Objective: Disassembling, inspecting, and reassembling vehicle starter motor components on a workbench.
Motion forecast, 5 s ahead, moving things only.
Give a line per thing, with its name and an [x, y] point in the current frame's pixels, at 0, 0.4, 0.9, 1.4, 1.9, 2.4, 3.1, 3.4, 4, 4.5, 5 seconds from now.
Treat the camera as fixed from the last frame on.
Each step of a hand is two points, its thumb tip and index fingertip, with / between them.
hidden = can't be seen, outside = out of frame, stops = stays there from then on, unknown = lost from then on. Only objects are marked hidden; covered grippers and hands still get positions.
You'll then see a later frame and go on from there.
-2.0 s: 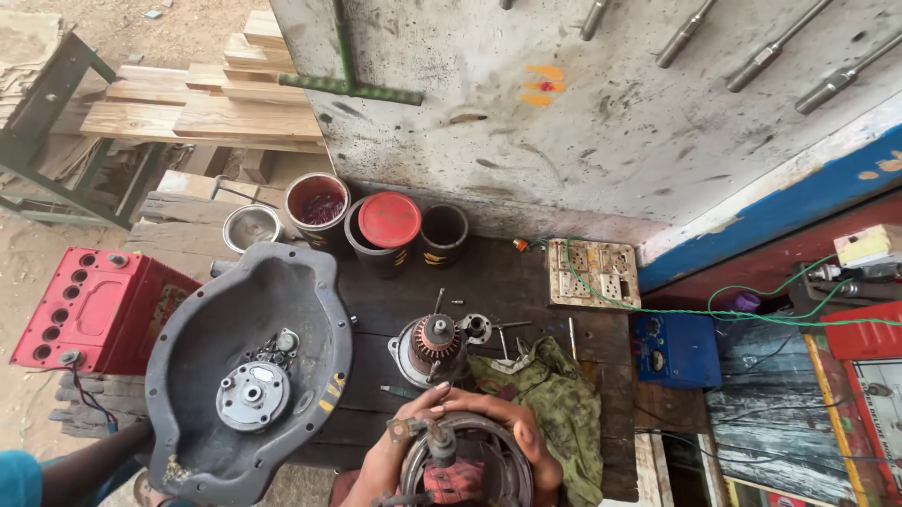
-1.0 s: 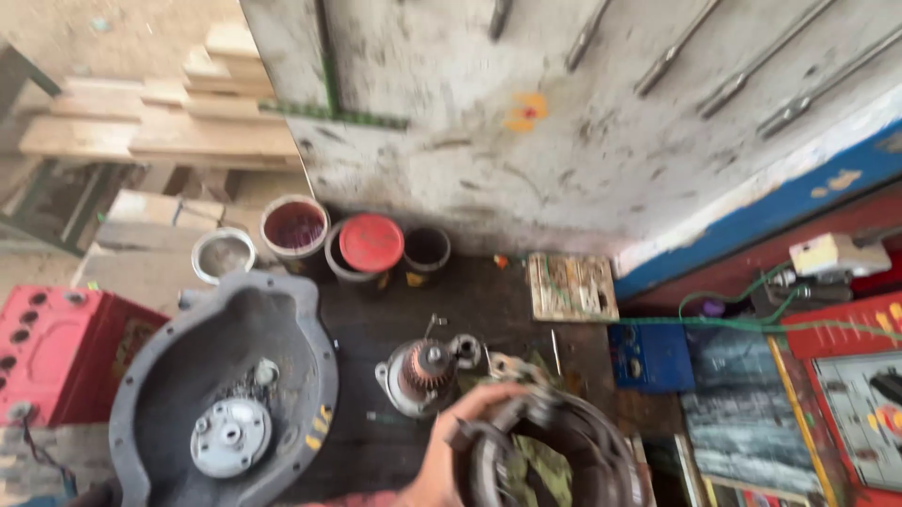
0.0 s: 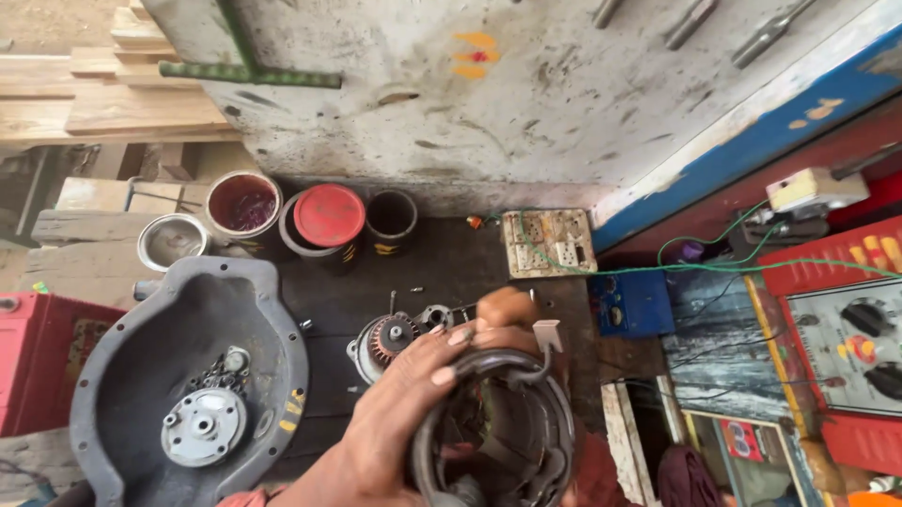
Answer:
cylindrical starter motor field housing with brush leads: [490, 434] [420, 365] [394, 336] [394, 346] [397, 343] [397, 342] [398, 336] [400, 338] [396, 345] [394, 343] [385, 338]
left hand: [479, 482]/[445, 360] [386, 438]/[380, 302] [360, 397]/[389, 272] [358, 401]/[388, 278] [361, 393]/[394, 275] [362, 384]/[401, 275] [369, 370]/[407, 283] [371, 373]/[407, 288] [369, 373]/[402, 298] [403, 394]/[371, 311] [391, 379]/[387, 345]
right hand: [486, 366]/[486, 342] [482, 407]/[455, 288] [435, 376]/[442, 271] [430, 373]/[444, 285] [433, 367]/[454, 292] [430, 356]/[451, 291] [447, 346]/[452, 293] [444, 347]/[451, 298] [440, 352]/[440, 307] [447, 354]/[449, 323] [446, 344]/[449, 299]

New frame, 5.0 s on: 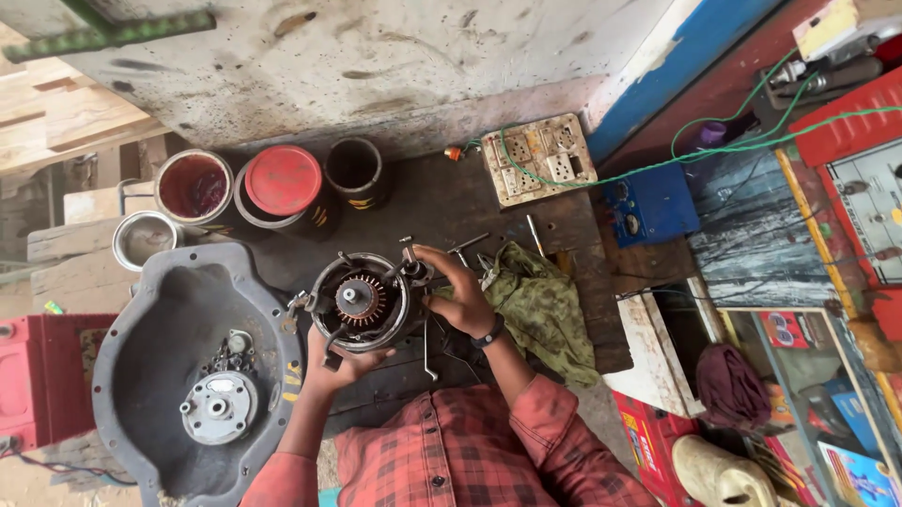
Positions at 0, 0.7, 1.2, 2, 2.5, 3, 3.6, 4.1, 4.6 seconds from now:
cylindrical starter motor field housing with brush leads: [361, 301] [378, 300] [384, 289] [396, 287] [380, 293] [386, 287] [385, 289] [391, 297] [385, 296]
left hand: [377, 341]/[370, 308] [412, 334]/[335, 280] [382, 362]/[351, 282] [395, 355]/[374, 281] [379, 354]/[367, 279] [400, 336]/[355, 283] [399, 331]/[370, 290] [379, 321]/[360, 287] [408, 335]/[364, 292]
right hand: [424, 297]/[420, 248] [389, 257]/[369, 234] [417, 227]/[392, 226] [439, 262]/[425, 252] [432, 297]/[424, 259] [448, 242]/[429, 249] [436, 250]/[431, 258] [425, 246]/[423, 263] [418, 243]/[419, 256]

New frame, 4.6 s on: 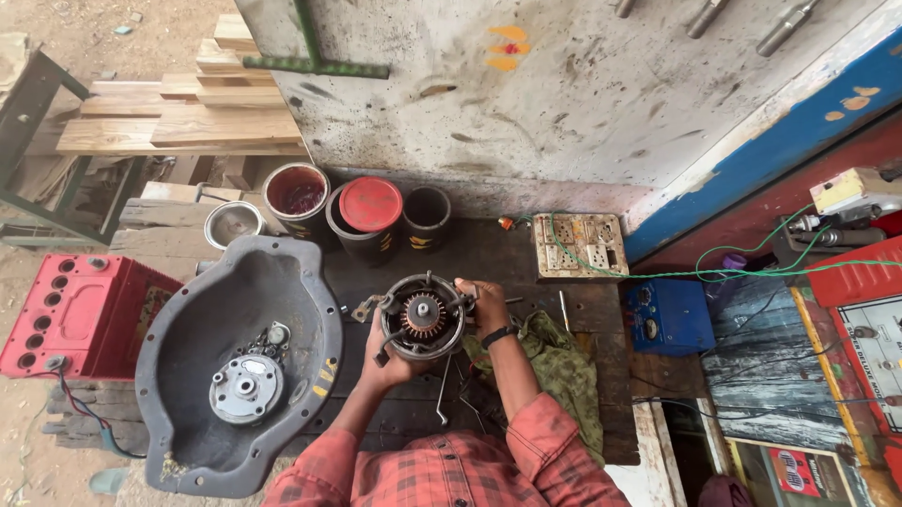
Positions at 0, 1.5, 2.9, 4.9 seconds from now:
cylindrical starter motor field housing with brush leads: [421, 318] [421, 317] [429, 304] [454, 354]
left hand: [437, 355]/[407, 307] [432, 366]/[432, 327] [434, 365]/[406, 263] [459, 382]/[426, 278]
right hand: [460, 281]/[457, 293] [482, 293]/[462, 291] [442, 353]/[454, 267] [426, 449]/[447, 368]

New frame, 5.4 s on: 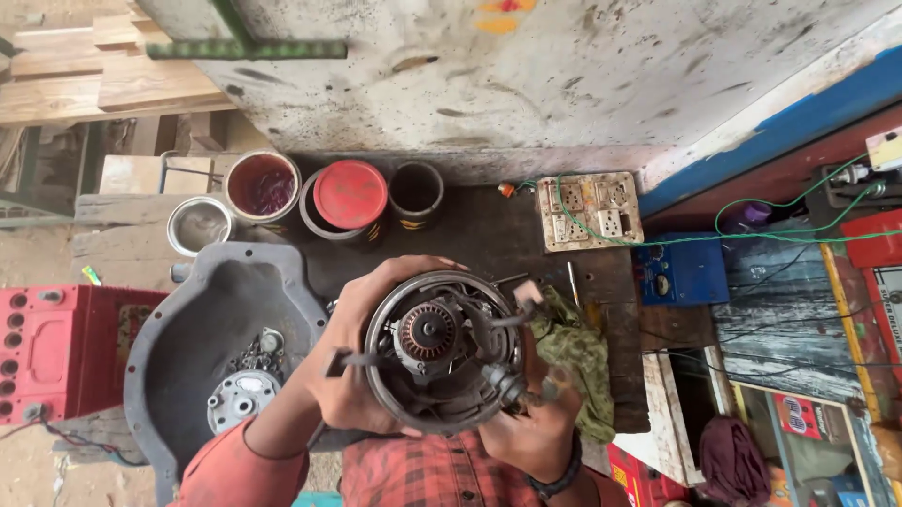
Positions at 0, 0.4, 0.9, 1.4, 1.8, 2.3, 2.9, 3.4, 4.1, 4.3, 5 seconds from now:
cylindrical starter motor field housing with brush leads: [443, 352] [447, 332] [446, 333] [433, 333] [441, 336] [439, 336] [441, 337] [445, 337] [451, 336] [450, 329] [442, 323]
left hand: [411, 424]/[445, 269] [414, 397]/[448, 254] [412, 400]/[445, 256] [421, 396]/[417, 261] [438, 397]/[421, 268] [436, 391]/[424, 276] [439, 388]/[423, 276] [440, 384]/[426, 278] [445, 352]/[428, 272] [452, 337]/[429, 259] [434, 299]/[420, 253]
right hand: [466, 384]/[492, 333] [462, 378]/[497, 328] [466, 375]/[507, 312] [463, 363]/[482, 302] [479, 357]/[483, 308] [473, 358]/[486, 303] [479, 358]/[484, 312] [482, 352]/[485, 306] [503, 352]/[503, 302] [498, 344]/[498, 304] [501, 346]/[500, 295]

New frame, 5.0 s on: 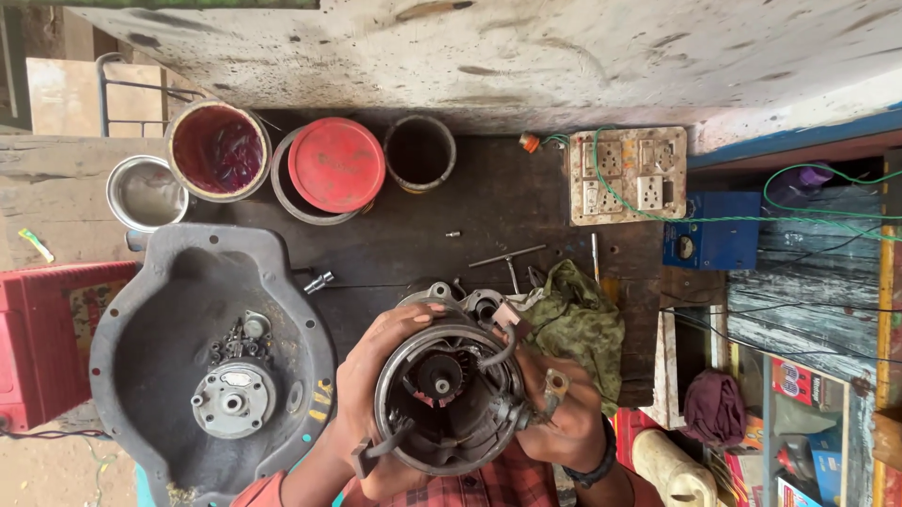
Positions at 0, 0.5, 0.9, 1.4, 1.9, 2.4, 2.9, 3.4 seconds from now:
cylindrical starter motor field housing with brush leads: [447, 397] [448, 400] [445, 392] [437, 379] [439, 381] [426, 366] [428, 370] [425, 375]
left hand: [439, 389]/[423, 318] [436, 432]/[431, 325] [431, 421]/[423, 320] [428, 411]/[418, 313] [434, 433]/[417, 317] [433, 418]/[398, 327] [437, 436]/[396, 329] [424, 442]/[386, 350]
right hand: [514, 401]/[520, 347] [511, 404]/[517, 354] [507, 395]/[511, 348] [497, 387]/[502, 339] [480, 394]/[495, 344] [467, 423]/[483, 358] [453, 416]/[459, 353] [453, 406]/[463, 330]

